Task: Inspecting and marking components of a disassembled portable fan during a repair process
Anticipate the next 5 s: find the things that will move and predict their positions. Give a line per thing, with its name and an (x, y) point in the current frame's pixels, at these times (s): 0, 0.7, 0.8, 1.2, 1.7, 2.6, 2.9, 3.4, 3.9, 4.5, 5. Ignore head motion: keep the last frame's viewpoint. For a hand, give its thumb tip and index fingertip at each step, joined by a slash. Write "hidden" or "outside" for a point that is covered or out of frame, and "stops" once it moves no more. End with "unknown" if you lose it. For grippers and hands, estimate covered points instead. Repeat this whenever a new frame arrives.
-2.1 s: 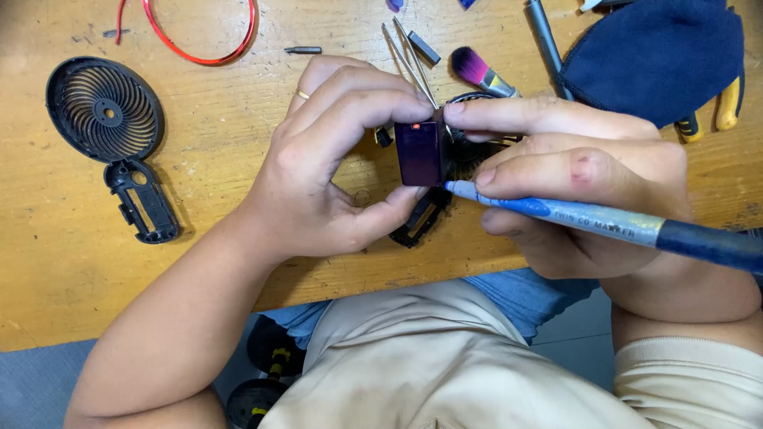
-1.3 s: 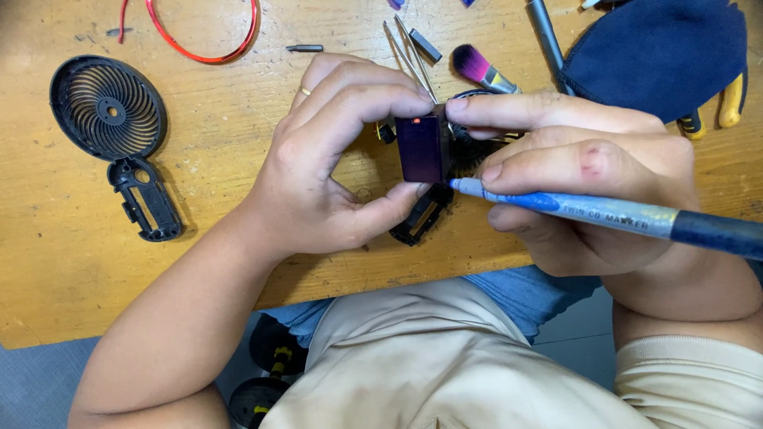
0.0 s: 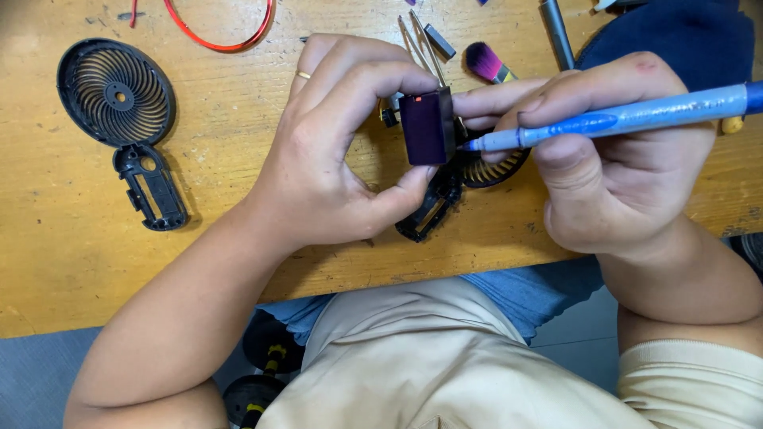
blue twin CD marker: (614, 120) (600, 190) (602, 190) (599, 192) (600, 188) (606, 184) (606, 192) (609, 180) (612, 177) stops
dark purple battery box with wires: (427, 127) (429, 128) (429, 129) (428, 128) (429, 130) (431, 133) (432, 134) (433, 136) stops
left hand: (430, 153)/(428, 88) (432, 148)/(434, 90) (432, 150)/(434, 92) (432, 147)/(433, 92) (433, 149)/(435, 90) (433, 147)/(439, 91) (431, 145)/(441, 93) (431, 150)/(440, 95) (432, 153)/(443, 97) stops
right hand: (552, 131)/(539, 111) (502, 187)/(496, 152) (506, 189)/(501, 155) (500, 189)/(498, 160) (505, 189)/(504, 152) (510, 182)/(506, 147) (500, 186)/(503, 155) (509, 176)/(511, 142) (514, 172)/(517, 134) stops

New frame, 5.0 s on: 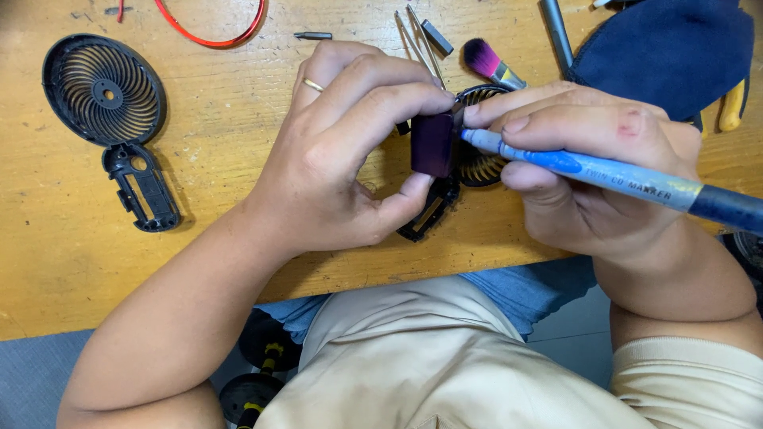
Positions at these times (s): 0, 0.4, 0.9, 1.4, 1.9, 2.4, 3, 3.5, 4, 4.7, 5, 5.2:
blue twin CD marker: (613, 176) (616, 175) (615, 178) (627, 178) (559, 134) (531, 125) (545, 111) (701, 108) (650, 157) (642, 168) stops
dark purple battery box with wires: (434, 143) (435, 145) (436, 146) (436, 145) (434, 132) (447, 130) (450, 107) (438, 114) (441, 122) stops
left hand: (429, 155)/(445, 101) (429, 155)/(444, 105) (429, 155)/(447, 104) (432, 156)/(445, 103) (438, 165)/(437, 94) (440, 167)/(436, 73) (426, 134)/(458, 104) (428, 134)/(449, 84) (433, 139)/(452, 82) (439, 144)/(456, 88) stops
right hand: (515, 173)/(515, 131) (517, 167)/(517, 125) (513, 171)/(516, 130) (522, 174)/(519, 128) (468, 167)/(516, 89) (466, 175)/(478, 85) (473, 155)/(500, 63) (601, 92)/(582, 50) (541, 156)/(532, 110) (536, 153)/(536, 109) (528, 161)/(518, 116) (531, 156)/(522, 116)

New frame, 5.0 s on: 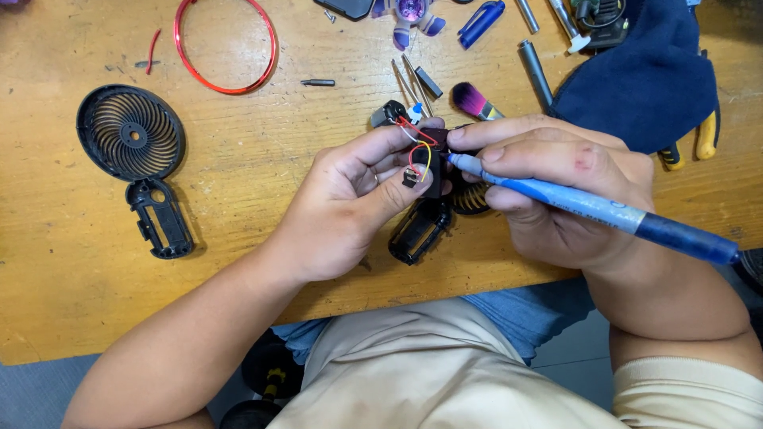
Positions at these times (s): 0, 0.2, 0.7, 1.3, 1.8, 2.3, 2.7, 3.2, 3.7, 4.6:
blue twin CD marker: (594, 207) (595, 205) (596, 206) (597, 210) (595, 214) (591, 215) (588, 214) (583, 219) (583, 227) (594, 197)
left hand: (424, 179)/(439, 129) (423, 181)/(440, 129) (424, 181)/(440, 133) (423, 178)/(439, 131) (423, 179)/(440, 130) (424, 180)/(440, 133) (423, 179)/(440, 137) (420, 173)/(439, 134) (421, 174)/(437, 132) (405, 167)/(435, 124)
right hand: (500, 198)/(492, 158) (502, 194)/(495, 158) (503, 196)/(496, 160) (500, 196)/(492, 163) (501, 198)/(489, 167) (494, 201)/(490, 174) (494, 201)/(490, 172) (489, 207)/(483, 184) (478, 220)/(476, 193) (519, 203)/(518, 173)

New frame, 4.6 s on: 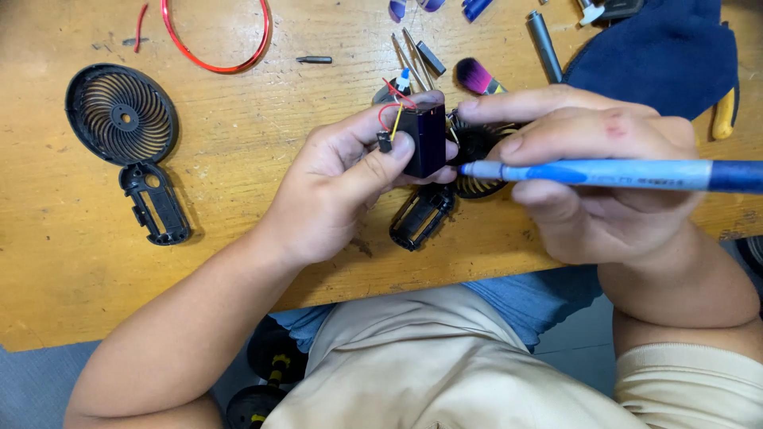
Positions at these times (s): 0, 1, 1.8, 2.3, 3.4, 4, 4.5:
blue twin CD marker: (610, 174) (577, 204) (473, 142) (488, 101) (479, 121) (480, 119) (476, 125)
dark purple battery box with wires: (423, 139) (418, 136) (420, 134) (431, 104) (429, 124) (426, 132) (429, 127)
left hand: (407, 146)/(439, 100) (393, 135)/(436, 94) (401, 124)/(433, 97) unknown
right hand: (528, 182)/(527, 151) (478, 199)/(469, 164) (419, 196)/(427, 115) (441, 132)/(449, 64) (436, 149)/(439, 90) (430, 149)/(441, 85) (426, 152)/(439, 92)

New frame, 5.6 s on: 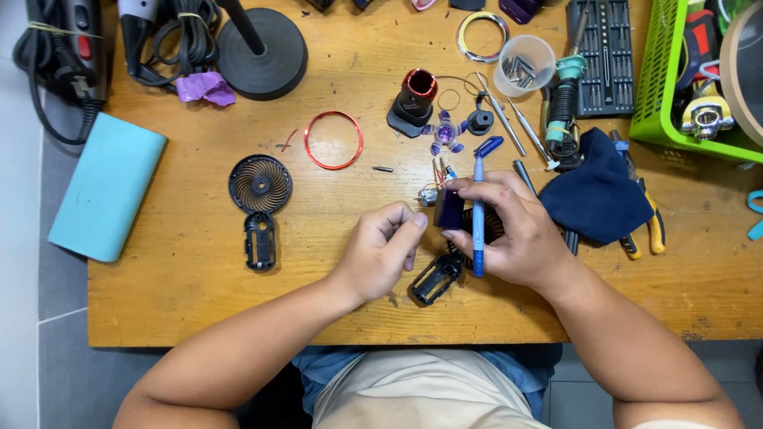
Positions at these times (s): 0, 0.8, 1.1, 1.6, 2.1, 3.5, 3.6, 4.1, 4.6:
blue twin CD marker: (478, 214) (519, 204) (535, 170) (510, 158) (537, 165) (516, 202) (508, 207) (497, 213) (538, 232)
dark purple battery box with wires: (449, 210) (429, 214) (423, 212) (425, 212) (428, 212) (425, 201) (426, 203) (433, 209) (434, 208)
blue marker cap: (489, 147) (489, 147) (489, 147) (483, 156) (492, 165) (482, 147) stops
left hand: (424, 216)/(414, 248) (412, 216)/(434, 202) (407, 212)/(423, 188) (409, 210)/(427, 192) (415, 212)/(432, 191) (410, 202)/(432, 203) (411, 204)/(436, 203) (416, 215)/(435, 193) (419, 210)/(440, 197)
right hand: (446, 226)/(458, 189) (496, 199)/(503, 176) (508, 172)/(508, 163) (490, 168)/(489, 149) (495, 172)/(510, 162) (448, 226)/(480, 190) (437, 225)/(472, 200) (441, 223)/(459, 210) (529, 242)/(506, 198)

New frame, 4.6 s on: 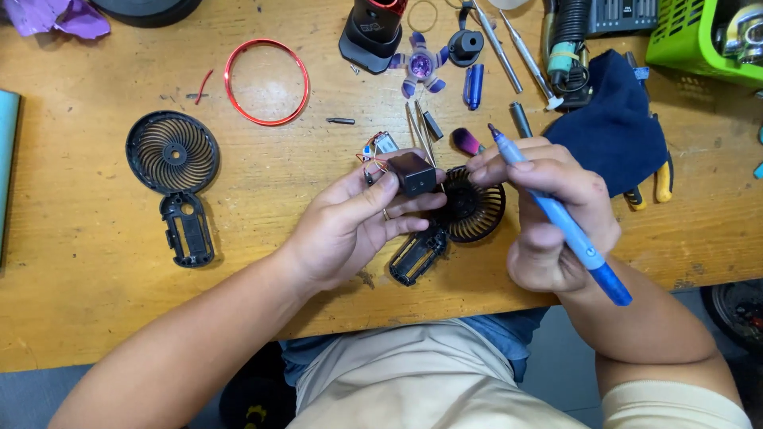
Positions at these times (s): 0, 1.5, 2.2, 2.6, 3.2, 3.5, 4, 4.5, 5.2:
blue twin CD marker: (563, 218) (541, 225) (540, 243) (530, 246) (526, 251) (525, 250) (532, 245) stops
dark purple battery box with wires: (412, 174) (416, 193) stops
left hand: (393, 181)/(419, 158) (408, 203)/(418, 169) (402, 196)/(413, 166) stops
right hand: (550, 234)/(515, 169) (498, 229)/(478, 192) (471, 235)/(475, 203) (461, 236)/(468, 206) (454, 237)/(464, 211) (454, 236)/(463, 213) (462, 235)/(466, 210) (463, 235)/(465, 211) (466, 234)/(470, 205)

